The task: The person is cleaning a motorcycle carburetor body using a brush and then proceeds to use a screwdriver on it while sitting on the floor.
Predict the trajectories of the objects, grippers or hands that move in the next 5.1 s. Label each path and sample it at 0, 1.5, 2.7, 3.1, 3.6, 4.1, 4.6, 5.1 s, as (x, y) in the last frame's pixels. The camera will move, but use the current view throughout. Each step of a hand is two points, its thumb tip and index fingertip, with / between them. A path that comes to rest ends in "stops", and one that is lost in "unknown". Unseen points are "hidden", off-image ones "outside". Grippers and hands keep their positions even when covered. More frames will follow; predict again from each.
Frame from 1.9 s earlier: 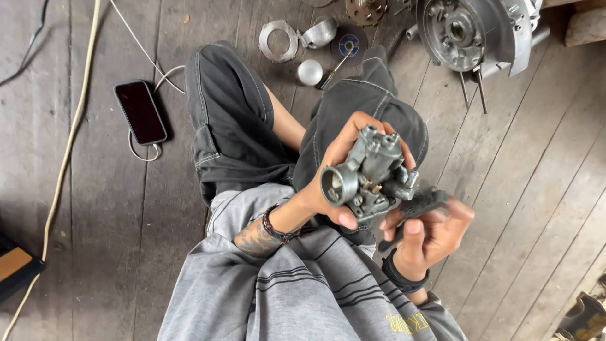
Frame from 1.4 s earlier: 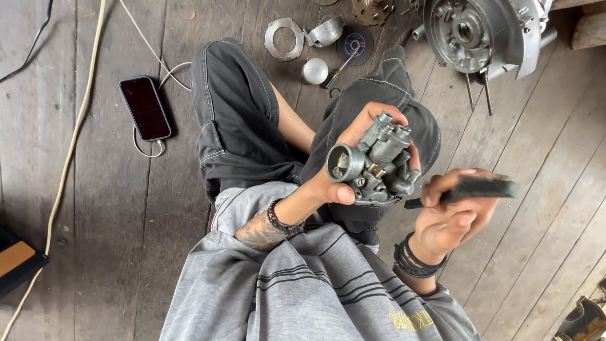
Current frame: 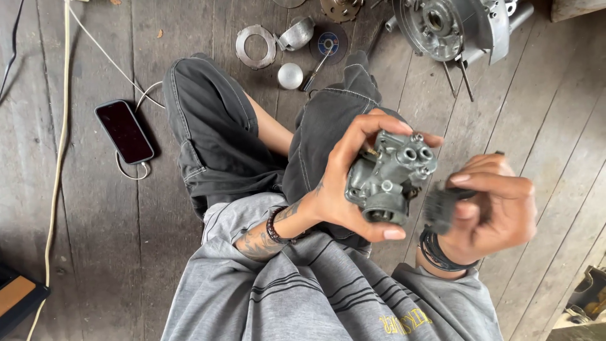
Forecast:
gray metal carburetor body: (390, 177) (377, 155) (342, 146) (374, 154) (392, 129) (358, 172) (367, 167) (373, 179)
black long-handled brush: (459, 196) (465, 162) (388, 180) (429, 178) (444, 191) (472, 184) (552, 165) (557, 171)
left hand: (402, 229)/(402, 132) (365, 224)/(385, 100) (299, 140)/(361, 96) (358, 169)/(393, 91) (376, 147)/(392, 83) (344, 215)/(354, 118) (392, 202)/(389, 121) (398, 203)/(400, 126)
right hand: (466, 199)/(470, 179) (471, 169)/(464, 145) (393, 192)/(394, 168) (427, 194)/(442, 170) (440, 214)/(463, 182) (467, 195)/(501, 178) (432, 177)/(440, 173) (439, 173)/(444, 174)

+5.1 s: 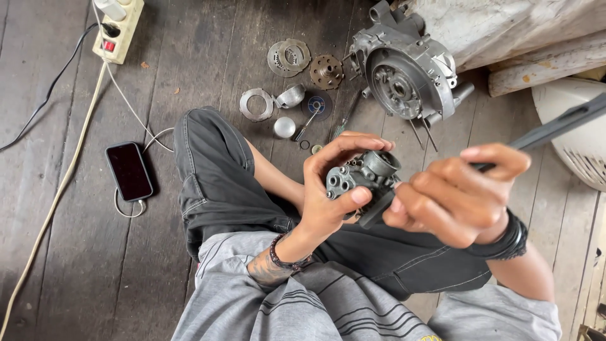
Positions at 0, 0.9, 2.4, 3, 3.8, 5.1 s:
gray metal carburetor body: (364, 181) (349, 182) (353, 197) (354, 213) (359, 199) (354, 176)
black long-handled brush: (483, 163) (460, 150) (448, 155) (479, 166) (482, 157) (462, 163)
left hand: (384, 196)/(380, 143) (365, 222)/(354, 149) (329, 224)/(381, 146) (335, 250)/(382, 148) (377, 240)/(374, 141) (306, 203)/(358, 111)
right hand: (410, 171)/(414, 176) (423, 148)/(440, 130) (455, 139)/(447, 101) (456, 167)/(470, 153) (444, 145)/(453, 138) (459, 164)/(465, 118)

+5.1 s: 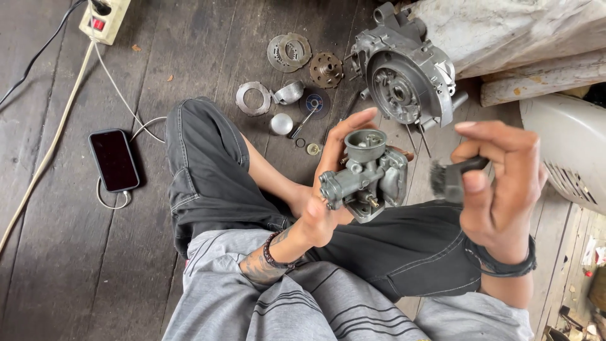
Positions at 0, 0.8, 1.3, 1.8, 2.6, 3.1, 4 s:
gray metal carburetor body: (365, 176) (354, 171) (360, 164) (362, 174) (358, 186) (362, 168) (354, 161)
black long-handled brush: (471, 169) (479, 187) (459, 197) (486, 192) (484, 176) (478, 176) (479, 183)
left hand: (319, 201)/(369, 110) (343, 230)/(341, 107) (325, 218)/(357, 127) (373, 227)/(354, 125) (364, 246)/(359, 140) (373, 210)/(366, 131) (366, 202)/(354, 126)
right hand: (471, 169)/(473, 125) (440, 189)/(443, 178) (414, 212)/(413, 201) (423, 189)/(422, 197) (427, 184)/(430, 180) (409, 184)/(404, 190) (411, 183)/(393, 187)

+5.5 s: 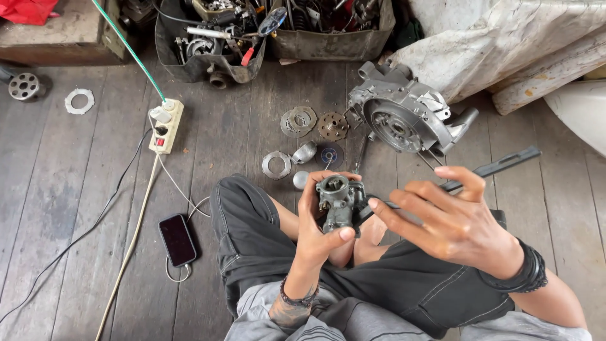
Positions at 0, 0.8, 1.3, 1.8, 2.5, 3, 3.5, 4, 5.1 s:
gray metal carburetor body: (339, 202) (337, 214) (305, 205) (318, 216) (334, 226) (330, 230) (344, 225) (354, 220) (357, 205)
black long-handled brush: (447, 187) (442, 160) (366, 214) (378, 215) (391, 217) (391, 221) (423, 190) (435, 187) (396, 210)
left hand: (353, 233)/(339, 178) (337, 243)/(340, 188) (287, 242)/(288, 175) (338, 256)/(307, 186) (360, 270)/(327, 195) (359, 271)/(323, 198) (369, 266)/(338, 191) (384, 239)/(349, 188) (390, 223)/(337, 172)
right hand: (403, 202)/(374, 203) (398, 177)/(395, 172) (361, 212)/(358, 207) (375, 221)/(375, 209) (384, 224)/(387, 212) (385, 228)/(385, 214) (382, 211)/(393, 196) (391, 213)/(403, 197) (364, 213)/(365, 179)

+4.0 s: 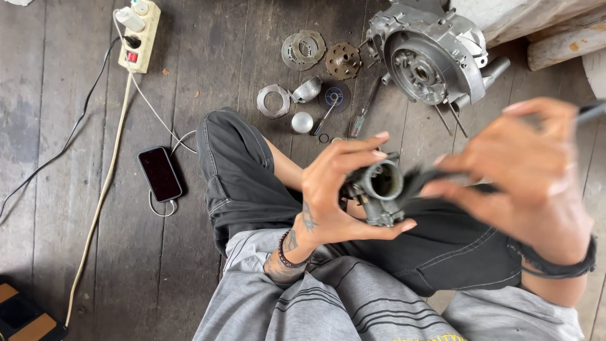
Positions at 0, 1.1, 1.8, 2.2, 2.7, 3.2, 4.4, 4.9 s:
gray metal carburetor body: (379, 190) (387, 174) (362, 185) (337, 179) (347, 197) (352, 213) (354, 214) (351, 207)
black long-handled brush: (483, 161) (433, 184) (438, 153) (430, 179) (462, 176) (487, 189) (492, 157) (491, 172)
left hand: (410, 214)/(381, 154) (419, 197)/(375, 134) (390, 230)/(348, 138) (369, 226)/(322, 140) (377, 234)/(335, 142) (390, 262)/(366, 175) (379, 265)/(370, 181) (385, 249)/(363, 167)
right hand: (421, 186)/(440, 169) (392, 183)/(401, 144) (391, 192)/(395, 149) (398, 181)/(412, 181) (399, 190)/(415, 186) (433, 203)/(453, 195) (448, 163)/(469, 157) (432, 173)/(455, 169)

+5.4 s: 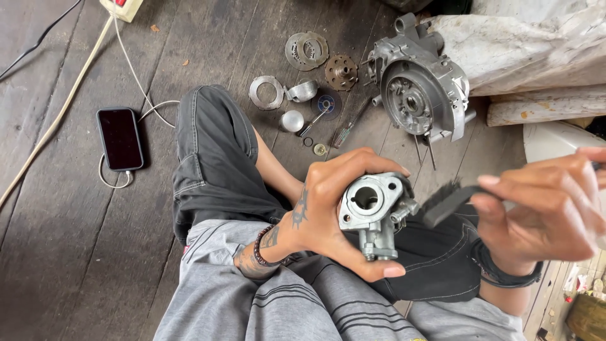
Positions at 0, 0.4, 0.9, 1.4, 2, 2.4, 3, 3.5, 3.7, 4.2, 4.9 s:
gray metal carburetor body: (377, 210) (370, 204) (368, 198) (363, 199) (365, 206) (361, 206) (363, 209) (358, 204) (358, 204) (324, 190) (280, 154)
black long-handled brush: (507, 187) (503, 180) (479, 185) (492, 180) (465, 206) (465, 198) (467, 201) (460, 201) (472, 190) (451, 121) (349, 88)
left hand: (399, 261)/(401, 176) (392, 255)/(391, 167) (383, 256)/(387, 159) (376, 259)/(386, 161) (393, 266)/(383, 162) (390, 266)/(379, 159) (382, 274)/(379, 164) (371, 265)/(369, 156) (364, 264)/(372, 155) (304, 246)/(328, 136) (217, 164)/(295, 103)
right hand: (476, 183)/(490, 184) (453, 182)/(461, 184) (420, 199)/(436, 198) (428, 192)/(445, 190) (435, 212)/(442, 200) (430, 199)/(443, 191) (440, 202)/(448, 188) (421, 205)/(433, 192) (455, 192)/(464, 179) (439, 133)/(455, 96) (344, 110)/(344, 97)

